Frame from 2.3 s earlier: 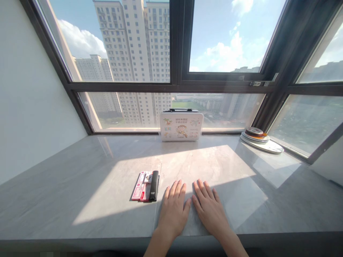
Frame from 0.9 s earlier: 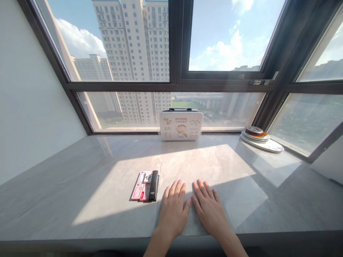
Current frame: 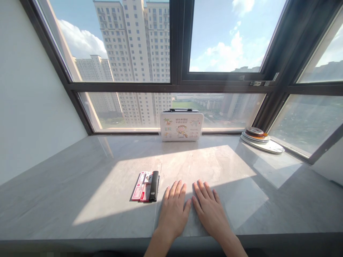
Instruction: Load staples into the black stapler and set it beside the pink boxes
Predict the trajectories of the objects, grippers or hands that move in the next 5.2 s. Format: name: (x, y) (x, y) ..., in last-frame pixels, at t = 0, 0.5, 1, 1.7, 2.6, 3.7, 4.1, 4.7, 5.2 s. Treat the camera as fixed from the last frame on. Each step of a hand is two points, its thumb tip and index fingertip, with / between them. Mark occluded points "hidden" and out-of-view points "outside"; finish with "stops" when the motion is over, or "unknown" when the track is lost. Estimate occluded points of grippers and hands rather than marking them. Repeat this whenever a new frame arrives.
black stapler: (154, 186) (154, 186) (154, 186) (154, 186) (188, 188) (189, 188) (188, 189) (178, 183) (179, 182)

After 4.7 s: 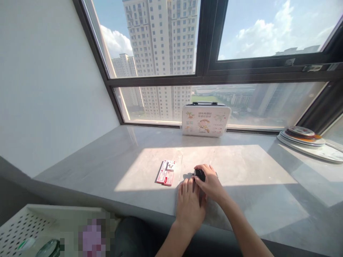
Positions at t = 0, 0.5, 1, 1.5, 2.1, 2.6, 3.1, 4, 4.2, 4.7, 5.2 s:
black stapler: (199, 175) (201, 174) (211, 175) (214, 175) (214, 175) (214, 175) (214, 175) (214, 177) stops
flat red staple box: (168, 178) (168, 178) (168, 178) (170, 178) (214, 195) (207, 191) (218, 196) (214, 196) stops
left hand: (204, 196)/(200, 181) (204, 195)/(197, 180) (203, 194)/(200, 180) (177, 191)/(179, 179) (205, 200)/(207, 188) (203, 201)/(205, 186) (202, 194)/(199, 181) (199, 185)/(199, 180) (198, 185)/(198, 180) stops
right hand: (197, 178)/(194, 171) (198, 172)/(198, 167) (224, 162)/(218, 161) (229, 196)/(225, 193) (225, 192)/(229, 200) (213, 194)/(211, 198) (226, 195)/(222, 190) (205, 178)/(203, 178) (204, 178)/(202, 178) (205, 176)/(204, 178) (232, 171)/(227, 174)

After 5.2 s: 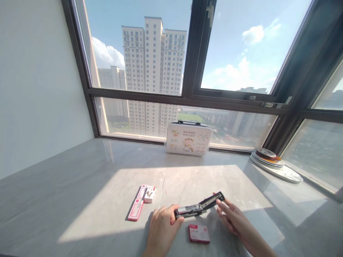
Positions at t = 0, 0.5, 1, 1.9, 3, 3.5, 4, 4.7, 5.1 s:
black stapler: (200, 207) (189, 209) (201, 208) (196, 219) (198, 219) (197, 219) (198, 218) (198, 219) (205, 214)
flat red staple box: (199, 233) (199, 233) (201, 235) (186, 227) (188, 242) (188, 242) hidden hidden hidden
pink and white staple box: (141, 193) (141, 193) (141, 193) (141, 193) (141, 193) (142, 224) (189, 225) (189, 224) (196, 220)
small white box: (150, 193) (150, 193) (150, 193) (150, 193) (150, 193) (150, 193) (150, 193) (178, 202) (192, 200)
left hand: (180, 218)/(183, 211) (180, 221)/(182, 213) (189, 244)/(208, 231) (188, 243)/(188, 209) (180, 218)/(181, 198) (145, 233)/(145, 221) (199, 247)/(195, 213) (180, 199)/(172, 214) (192, 200)/(190, 217)
right hand: (218, 200)/(213, 202) (190, 206)/(192, 206) (200, 205)/(205, 206) (201, 218)/(196, 216) (201, 225)/(199, 218) (200, 225)/(198, 219) (201, 225)/(198, 220) (197, 249)/(195, 223) (204, 239)/(201, 225)

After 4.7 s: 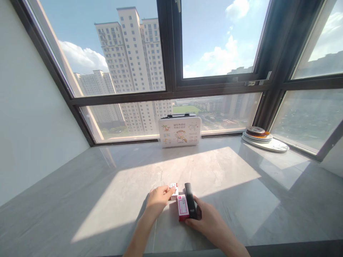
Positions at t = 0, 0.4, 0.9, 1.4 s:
black stapler: (190, 200) (196, 195) (218, 176) (217, 176)
pink and white staple box: (183, 206) (189, 201) (212, 181) (213, 181)
small white box: (174, 190) (185, 185) (206, 171) (206, 171)
left hand: (173, 187)/(169, 200) (184, 186)/(184, 200) (207, 178)/(205, 177) (169, 198)/(167, 184)
right hand: (190, 223)/(188, 204) (195, 215)/(193, 204) (219, 189)/(219, 182) (210, 210)/(210, 213)

